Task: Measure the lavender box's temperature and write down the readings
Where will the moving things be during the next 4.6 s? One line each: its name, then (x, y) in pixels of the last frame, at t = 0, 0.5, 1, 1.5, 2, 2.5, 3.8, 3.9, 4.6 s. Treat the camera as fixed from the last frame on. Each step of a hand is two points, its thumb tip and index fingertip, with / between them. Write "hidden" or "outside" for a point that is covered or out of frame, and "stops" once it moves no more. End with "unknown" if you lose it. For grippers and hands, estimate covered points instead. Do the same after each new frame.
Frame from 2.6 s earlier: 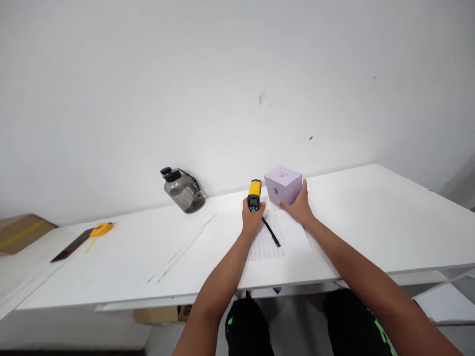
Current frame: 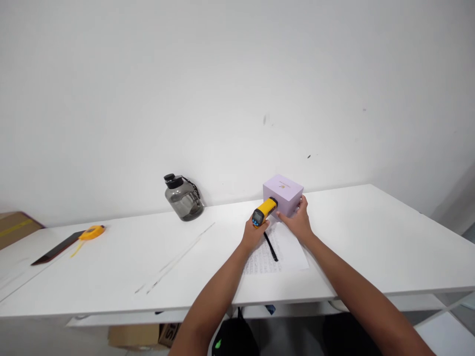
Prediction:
lavender box: (284, 195) (283, 195) (283, 195) (283, 194) (284, 196) (297, 195) stops
left hand: (270, 222)/(266, 218) (269, 222)/(265, 218) (269, 222)/(265, 216) (270, 223)/(266, 217) (271, 222)/(266, 215) (270, 219)/(266, 213) (265, 216)/(253, 206) (266, 216)/(256, 208) (266, 216)/(253, 205)
right hand: (276, 212)/(299, 194) (276, 212)/(299, 195) (276, 213)/(299, 194) (276, 213)/(300, 194) (279, 213)/(301, 194) (290, 208)/(315, 192) stops

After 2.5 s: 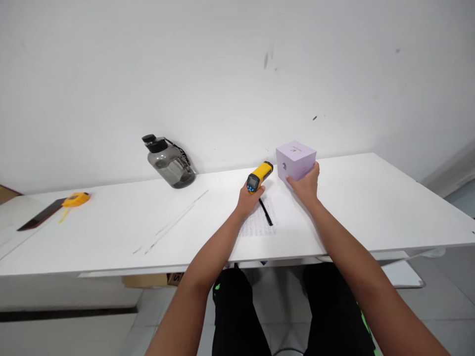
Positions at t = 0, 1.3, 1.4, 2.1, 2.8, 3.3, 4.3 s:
left hand: (265, 187)/(261, 181) (260, 183)/(247, 174) (261, 183)/(250, 175) (261, 183)/(247, 172) (260, 183)/(245, 170) (261, 182)/(241, 169) outside
right hand: (286, 176)/(314, 160) (285, 177)/(315, 160) (286, 177)/(315, 161) (286, 178)/(315, 161) (285, 177)/(316, 160) (286, 176)/(315, 159) (288, 186)/(286, 174)

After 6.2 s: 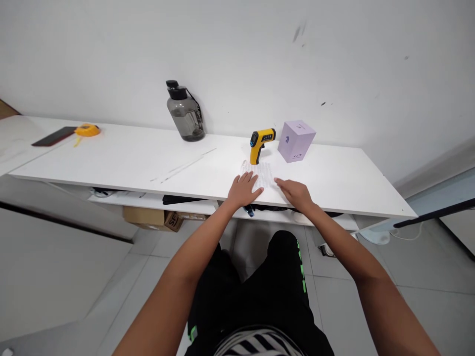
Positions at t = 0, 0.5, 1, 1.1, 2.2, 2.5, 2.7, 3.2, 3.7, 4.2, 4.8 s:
black pen: (276, 174) (275, 160) (292, 174) (294, 175) (292, 174) (292, 174) (292, 174) (293, 173) (293, 174) (294, 178) (270, 174)
right hand: (281, 186)/(273, 182) (285, 164)/(285, 158) unknown

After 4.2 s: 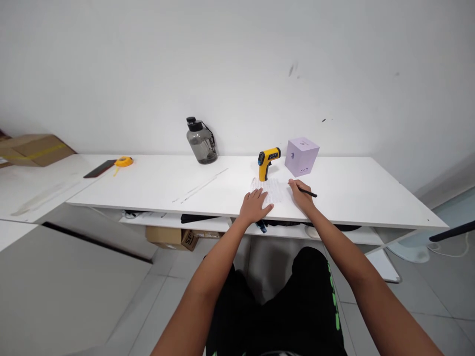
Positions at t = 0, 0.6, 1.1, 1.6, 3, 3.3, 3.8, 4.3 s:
lavender box: (301, 156) (301, 156) (298, 152) (298, 153) (288, 156) stops
black pen: (303, 191) (280, 189) stops
left hand: (272, 204)/(267, 192) (268, 198)/(264, 188) (271, 167)/(263, 162) (276, 167)/(271, 161) (279, 171)/(274, 169) stops
right hand: (290, 180)/(289, 187) (293, 182)/(293, 175) (291, 168)/(312, 157) (289, 164)/(306, 159) (284, 169)/(293, 161) stops

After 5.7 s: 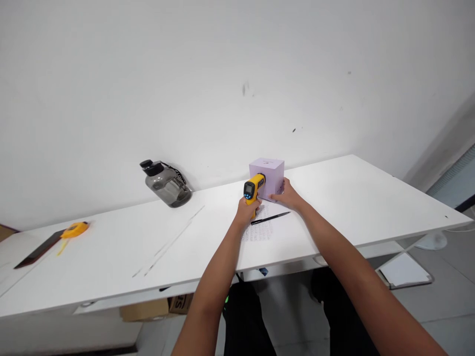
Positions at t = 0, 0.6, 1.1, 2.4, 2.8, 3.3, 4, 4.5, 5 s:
right hand: (269, 197)/(278, 180) (268, 196)/(278, 180) (268, 196)/(278, 179) (268, 195)/(278, 180) (268, 196)/(278, 179) (268, 197)/(278, 181) (273, 194)/(283, 177) (279, 190)/(290, 169) (280, 187)/(293, 167)

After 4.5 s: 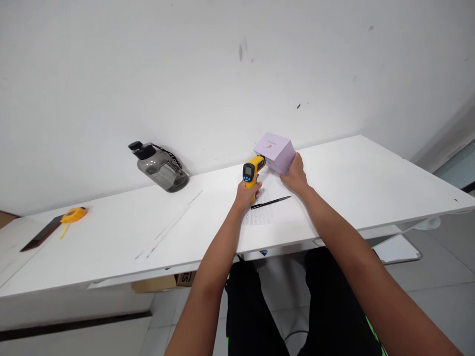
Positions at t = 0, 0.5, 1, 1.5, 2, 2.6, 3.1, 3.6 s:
yellow infrared thermometer: (252, 171) (251, 171) (253, 171) (254, 171) (253, 171) (251, 168) (229, 171) hidden
black pen: (270, 202) (270, 202) (270, 202) (270, 202) (270, 202) (270, 202) (266, 199) (280, 210)
left hand: (263, 183)/(259, 177) (262, 183)/(258, 177) (263, 183)/(259, 177) (263, 183)/(259, 176) (264, 183)/(259, 177) (260, 179)/(255, 176) (243, 174)/(238, 175) unknown
right hand: (279, 174)/(292, 151) (281, 170)/(295, 149) (275, 176)/(288, 158) (272, 177)/(286, 162) (270, 180)/(283, 164) (283, 173)/(290, 155) (275, 197)/(272, 198) (276, 194)/(286, 200)

